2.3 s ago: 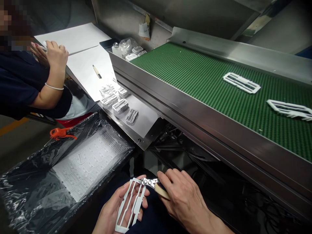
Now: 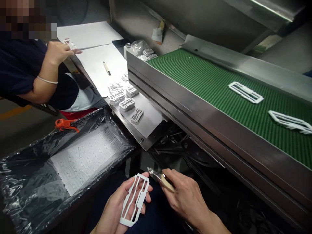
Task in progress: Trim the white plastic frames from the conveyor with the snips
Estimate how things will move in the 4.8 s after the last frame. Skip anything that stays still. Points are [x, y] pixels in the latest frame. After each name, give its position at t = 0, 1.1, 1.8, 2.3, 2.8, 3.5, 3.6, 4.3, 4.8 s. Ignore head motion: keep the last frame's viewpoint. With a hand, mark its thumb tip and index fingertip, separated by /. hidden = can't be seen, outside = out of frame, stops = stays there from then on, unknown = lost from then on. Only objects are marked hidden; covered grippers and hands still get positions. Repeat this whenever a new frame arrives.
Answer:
snips with cream handles: [162, 179] [146, 113] [143, 147] [148, 198] [146, 200] [145, 203] [144, 203] [142, 199] [137, 186]
white slotted plastic frame: [135, 200] [105, 194] hidden hidden hidden hidden hidden hidden [114, 198]
white slotted plastic frame: [137, 115] [134, 116] [125, 147] [150, 228] [139, 221] [125, 212] [125, 212] [125, 210] [130, 205]
left hand: [133, 176]/[147, 174] [104, 174]/[107, 183] [120, 156]/[120, 148] outside/[160, 226] [137, 222]/[141, 233] [127, 191]/[123, 203] [127, 191]/[123, 203] [129, 189]/[128, 199] [132, 184]/[132, 183]
right hand: [164, 181]/[164, 184] [140, 114]/[142, 115] [138, 142]/[138, 139] [146, 206]/[145, 207] unknown

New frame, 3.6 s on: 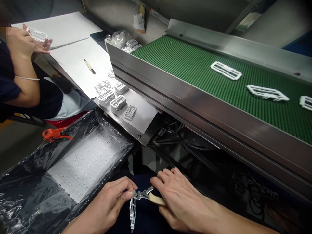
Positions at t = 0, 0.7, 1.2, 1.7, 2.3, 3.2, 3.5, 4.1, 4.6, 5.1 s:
snips with cream handles: [150, 196] [148, 194] [141, 182] [147, 196] [160, 193] [159, 190] [159, 189] [159, 165] [158, 173] [152, 190]
white slotted plastic frame: hidden hidden [120, 199] [116, 223] [123, 198] [122, 197] [123, 196] [123, 205] [130, 203] [131, 197]
white slotted plastic frame: [133, 212] [132, 211] [137, 201] [142, 216] [144, 201] [144, 195] [146, 193] [153, 196] [150, 186] [150, 179]
left hand: [132, 190]/[130, 201] [134, 187]/[135, 197] [136, 181]/[136, 181] [141, 209]/[151, 199] [145, 189]/[146, 181] [143, 188]/[145, 179] [144, 186]/[146, 179] [139, 171]/[147, 167] [137, 164]/[143, 161] [137, 161]/[139, 160]
right hand: [161, 207]/[152, 188] [161, 196]/[161, 196] [139, 195]/[138, 187] [143, 210]/[133, 196] [168, 202]/[161, 181] [165, 197]/[161, 183] [164, 191]/[165, 194] [149, 176]/[153, 173] [152, 176]/[152, 171] [149, 194]/[152, 179]

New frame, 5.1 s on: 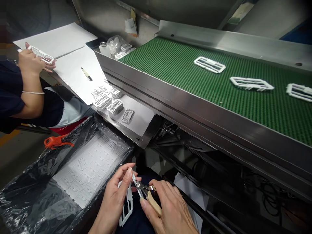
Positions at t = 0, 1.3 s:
snips with cream handles: [149, 196] [158, 172]
white slotted plastic frame: [125, 205] [127, 191]
left hand: [131, 167]/[135, 164] [123, 160]/[135, 161]
right hand: [146, 200]/[149, 184] [146, 180]/[151, 178]

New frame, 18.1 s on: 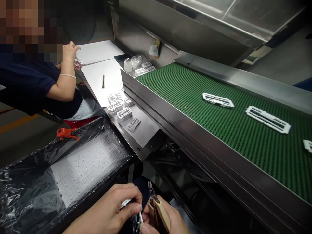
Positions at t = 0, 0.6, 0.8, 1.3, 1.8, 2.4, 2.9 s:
snips with cream handles: [156, 205] [159, 211] [159, 211] [160, 211] [173, 193] [165, 200] [165, 201]
white slotted plastic frame: [126, 203] [130, 201] [130, 201] [133, 201] [131, 204] [119, 215] [121, 213]
white slotted plastic frame: [138, 222] [138, 226] [138, 226] [139, 229] [142, 213] stops
left hand: [143, 204]/[141, 213] [142, 201]/[138, 211] [143, 199]/[138, 210] [146, 200]/[140, 210] [149, 229]/[145, 198] [136, 195]/[149, 198] [139, 199]/[152, 203]
right hand: [144, 226]/[147, 217] [172, 224]/[159, 194] [173, 223]/[159, 198] [173, 220]/[170, 210] [170, 198]/[177, 208] [170, 208]/[165, 196] [171, 209]/[172, 206]

